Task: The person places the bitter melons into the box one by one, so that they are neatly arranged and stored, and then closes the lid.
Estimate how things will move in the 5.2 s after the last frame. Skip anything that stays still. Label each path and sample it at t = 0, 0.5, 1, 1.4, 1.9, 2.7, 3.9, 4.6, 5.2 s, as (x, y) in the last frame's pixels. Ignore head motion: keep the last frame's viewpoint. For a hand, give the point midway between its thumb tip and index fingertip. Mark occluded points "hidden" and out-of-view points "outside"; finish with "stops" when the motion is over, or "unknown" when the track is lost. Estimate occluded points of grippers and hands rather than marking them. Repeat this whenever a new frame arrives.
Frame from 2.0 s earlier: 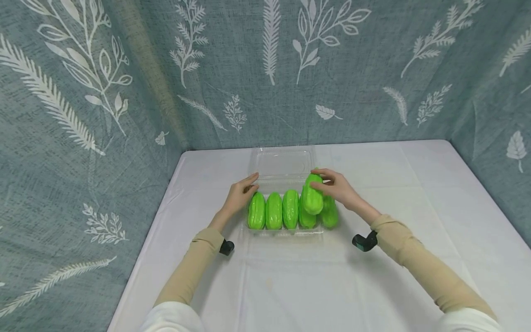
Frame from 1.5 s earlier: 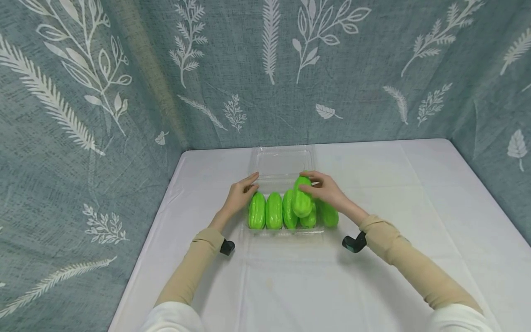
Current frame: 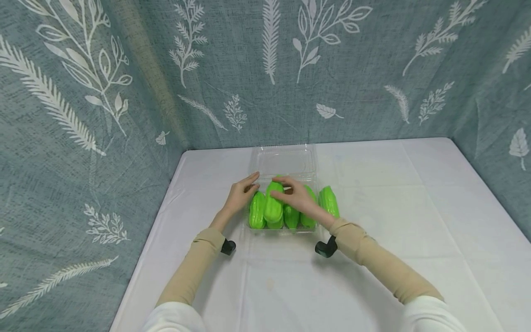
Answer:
right hand: (262, 186) (257, 189) (254, 191) (252, 193) (252, 194) (254, 193) (262, 195) (271, 198) (288, 187)

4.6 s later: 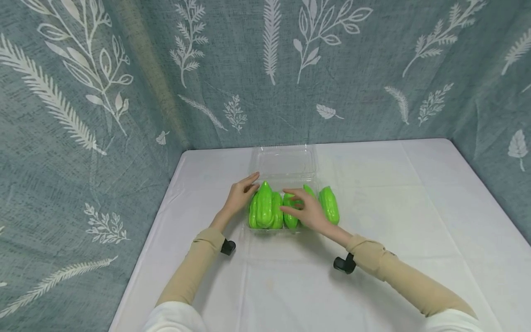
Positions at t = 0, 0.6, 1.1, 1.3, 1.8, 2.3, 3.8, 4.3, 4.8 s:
right hand: (271, 198) (288, 188) (310, 174) (318, 174) (319, 180) (313, 189) stops

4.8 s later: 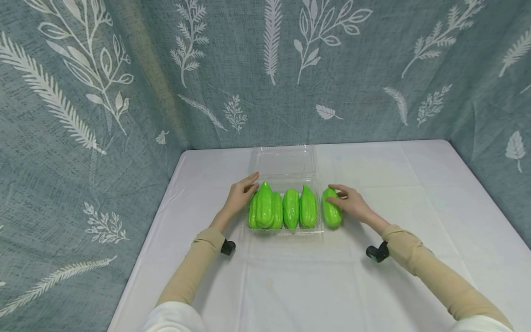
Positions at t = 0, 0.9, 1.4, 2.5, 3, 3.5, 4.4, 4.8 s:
green bitter melon: (331, 208) (346, 185) (352, 181) (332, 182) (323, 185) (316, 187) (304, 190) (301, 192)
right hand: (316, 191) (331, 168) (338, 165) (319, 167) (311, 169) (304, 170) (293, 173) (291, 176)

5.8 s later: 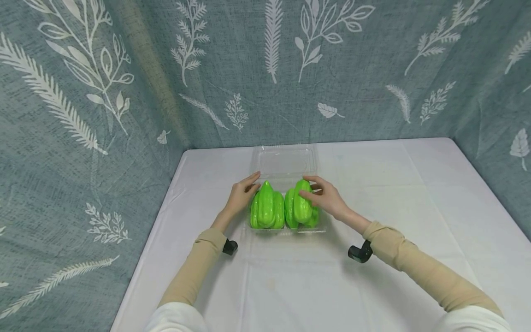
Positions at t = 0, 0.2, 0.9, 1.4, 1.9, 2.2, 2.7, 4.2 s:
right hand: (290, 184) (290, 185) (287, 191) (286, 192) (288, 192) (288, 192) (287, 193) (311, 170)

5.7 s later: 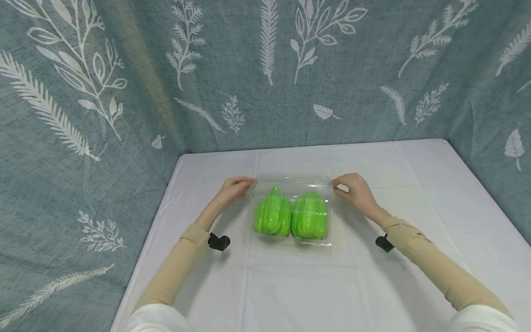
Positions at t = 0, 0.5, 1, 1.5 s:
green bitter melon: (272, 211) (274, 210) (289, 185) (289, 183)
green bitter melon: (310, 215) (312, 213) (323, 184) (323, 183)
clear plastic box with hinged lid: (292, 211) (294, 210) (306, 182) (306, 183)
left hand: (243, 181) (253, 186) (259, 167) (258, 188)
right hand: (320, 187) (323, 188) (334, 182) (332, 199)

